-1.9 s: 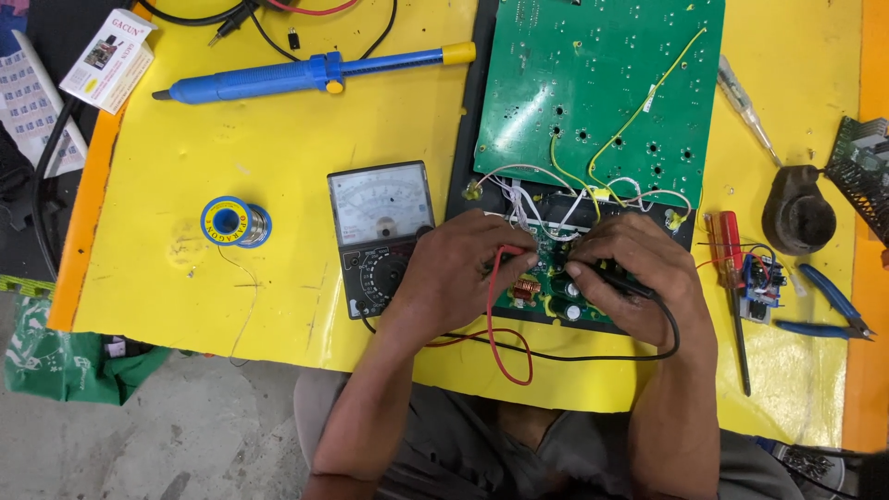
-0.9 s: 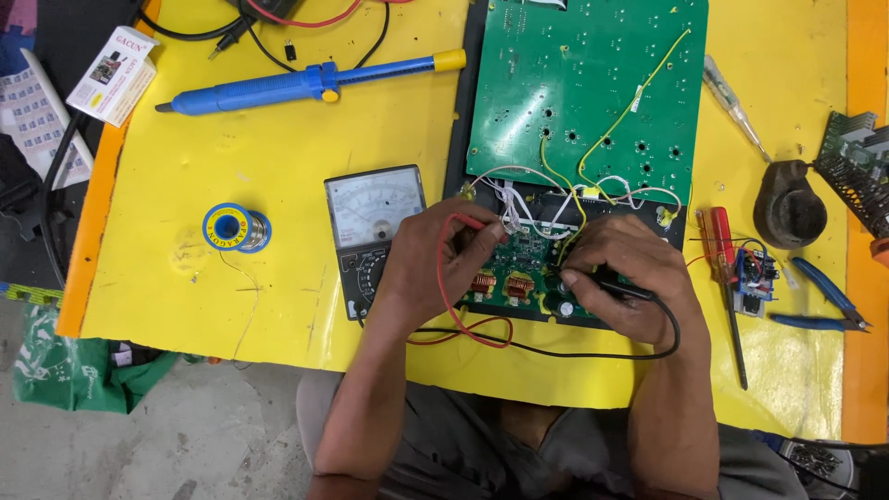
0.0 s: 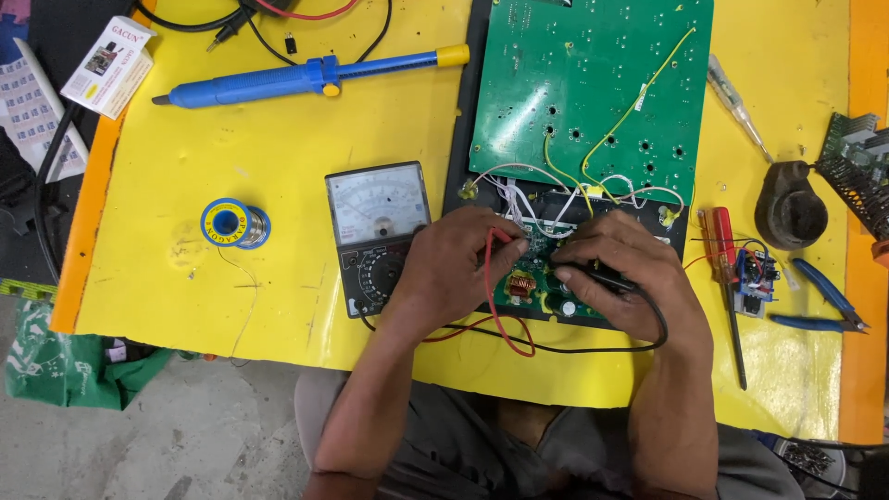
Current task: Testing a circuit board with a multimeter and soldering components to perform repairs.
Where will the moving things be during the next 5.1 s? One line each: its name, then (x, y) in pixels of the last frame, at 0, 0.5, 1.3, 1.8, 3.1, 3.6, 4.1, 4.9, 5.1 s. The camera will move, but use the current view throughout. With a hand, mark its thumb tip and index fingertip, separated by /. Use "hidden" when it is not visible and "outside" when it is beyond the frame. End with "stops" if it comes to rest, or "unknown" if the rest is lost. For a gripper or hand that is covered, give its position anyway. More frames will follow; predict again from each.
red multimeter probe: (506, 237) (505, 238) (504, 235) (506, 235) (511, 245) (512, 245) (482, 228) (489, 232) (488, 233)
left hand: (521, 238)/(517, 225) (525, 239)/(524, 229) (522, 236)/(523, 226) (523, 236)/(522, 226) (531, 250)/(535, 230) (532, 250)/(531, 230) (503, 231)/(503, 215) (511, 234)/(510, 222) (509, 236)/(508, 227)

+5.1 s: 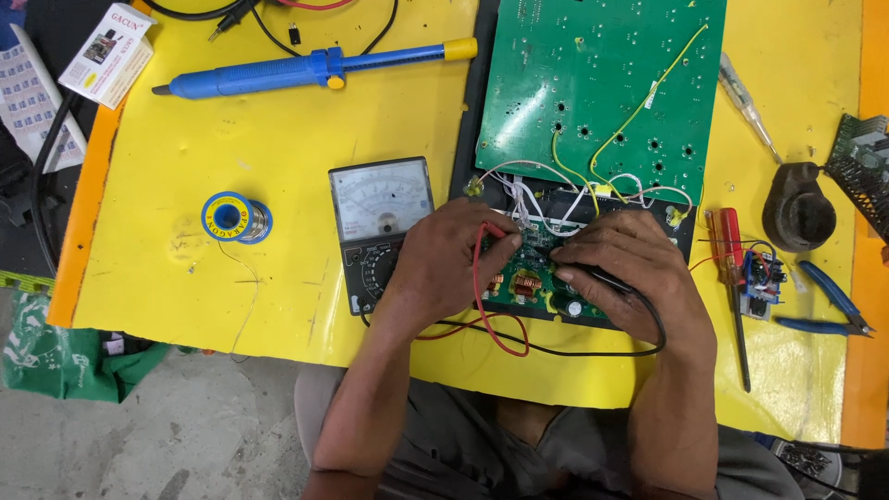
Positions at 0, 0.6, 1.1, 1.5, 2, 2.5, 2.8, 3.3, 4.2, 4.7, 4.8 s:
red multimeter probe: (496, 231) (499, 230) (482, 218) (480, 220) (485, 221) (484, 220) (481, 217) (485, 221) stops
left hand: (517, 234)/(515, 225) (520, 233)/(519, 221) (503, 216)/(499, 204) (505, 217)/(495, 208) (503, 215)/(498, 206) (507, 215)/(499, 212) (497, 212)/(494, 209) (504, 214)/(501, 214) (509, 219)/(502, 210) stops

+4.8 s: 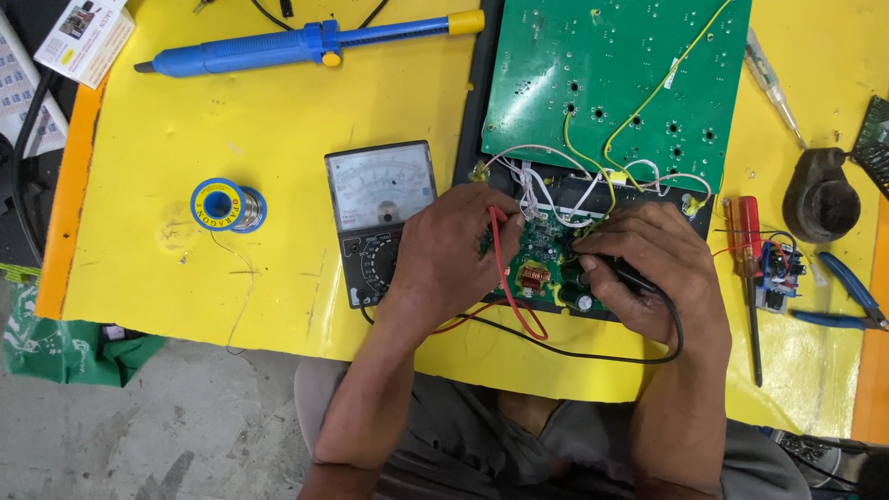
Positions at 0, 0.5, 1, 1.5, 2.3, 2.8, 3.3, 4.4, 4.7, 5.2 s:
left hand: (521, 212)/(516, 200) (520, 215)/(515, 201) (516, 224)/(511, 216) (515, 221)/(509, 215) (520, 221)/(513, 216) (520, 224)/(514, 219) (523, 223)/(516, 218) (523, 229)/(518, 224) (525, 231)/(517, 226) (527, 236)/(521, 228)
right hand: (580, 259)/(579, 252) (578, 258)/(578, 249) (582, 268)/(581, 248) (581, 268)/(581, 248) (582, 271)/(580, 249) (581, 272)/(579, 250) stops

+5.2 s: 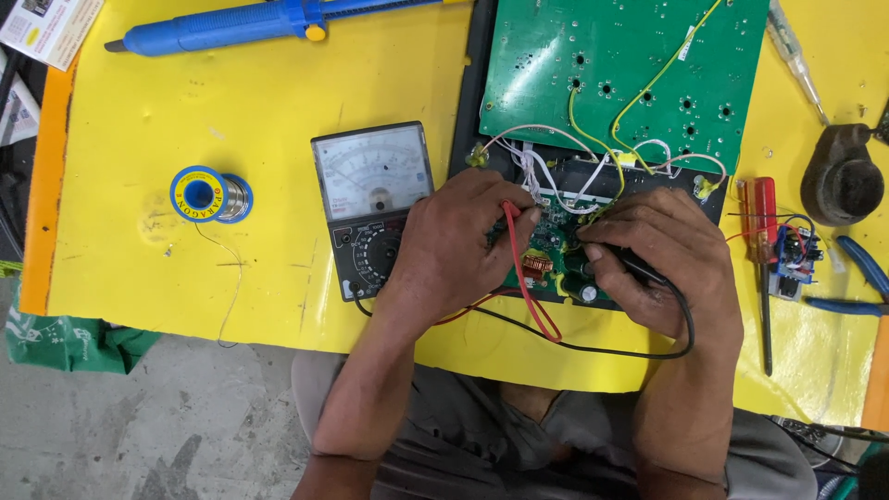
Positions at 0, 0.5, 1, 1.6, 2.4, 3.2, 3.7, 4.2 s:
red multimeter probe: (513, 210) (508, 209) (508, 209) (502, 205) stops
left hand: (530, 218)/(524, 209) (525, 216)/(518, 207) (524, 216)/(518, 207) (518, 209)/(511, 203) stops

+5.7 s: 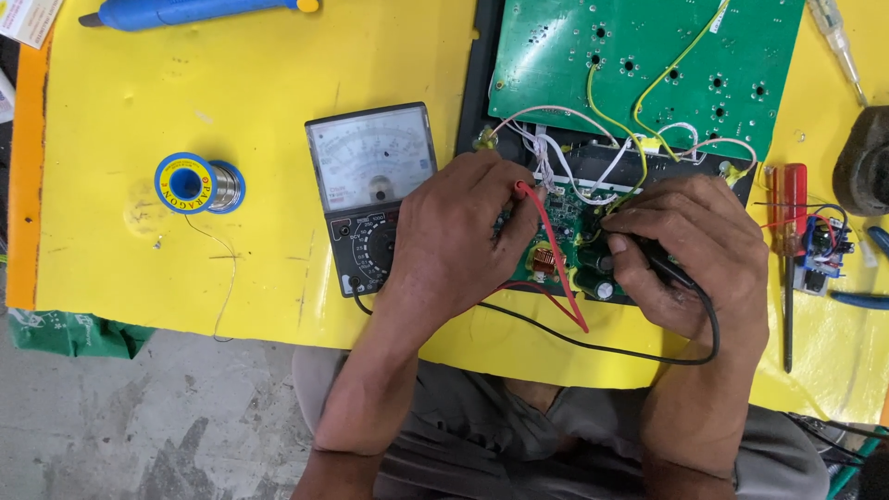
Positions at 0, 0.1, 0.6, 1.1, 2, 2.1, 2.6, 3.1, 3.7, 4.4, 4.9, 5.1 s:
left hand: (528, 197)/(523, 188) (529, 196)/(524, 187) (528, 194)/(526, 186) (534, 193)/(524, 189) (538, 194)/(526, 189) (540, 191)/(525, 192) (540, 192)/(525, 193) (540, 192)/(525, 192) (536, 192)/(527, 186) (533, 200)/(528, 188) (540, 207)/(532, 195) (541, 207)/(536, 201)
right hand: (609, 248)/(609, 231) (609, 249)/(609, 229) (608, 250)/(608, 230) (609, 249)/(609, 230) (606, 254)/(608, 234) (604, 255)/(607, 233) (601, 258)/(608, 234) (600, 261)/(610, 232) (604, 256)/(606, 230) (608, 262)/(608, 247) (596, 264)/(601, 244) (595, 258)/(600, 243)

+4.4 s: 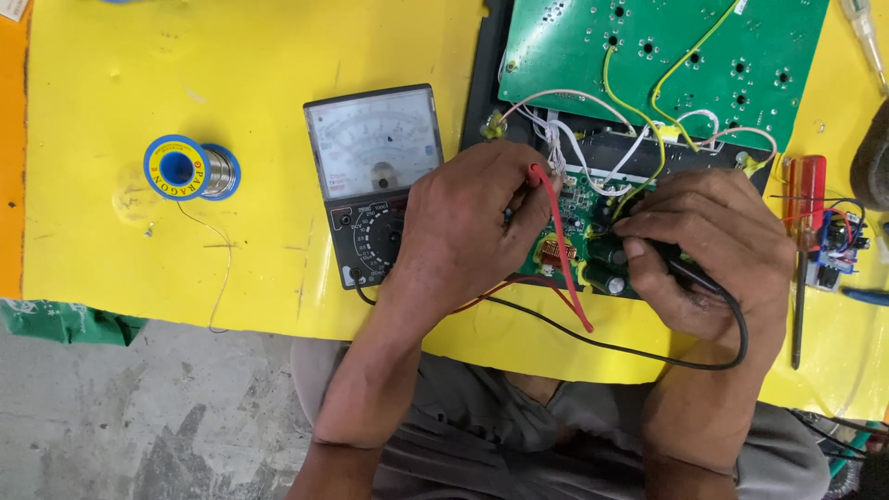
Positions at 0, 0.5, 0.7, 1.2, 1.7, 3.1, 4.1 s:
red multimeter probe: (536, 172) (529, 187) (529, 193) (534, 210) (593, 301) (493, 361) (447, 282)
black multimeter probe: (683, 265) (676, 263) (675, 260) (679, 269) (693, 361) (523, 348) (485, 227)
small green circuit board with coils and capacitors: (606, 240) (606, 240) (606, 240) (606, 240) (606, 240) (606, 240) (629, 199)
left hand: (545, 188)/(539, 175) (551, 195)/(543, 182) (552, 196)/(547, 189) (561, 217)/(566, 200) (599, 306)/(634, 290) (516, 345)/(524, 318) (492, 256)/(485, 241)
right hand: (622, 254)/(622, 238) (609, 256)/(615, 235) (609, 250)/(614, 233) (618, 255)/(623, 235) (661, 312)/(661, 312) (825, 303)/(827, 283) (761, 256)/(780, 222)

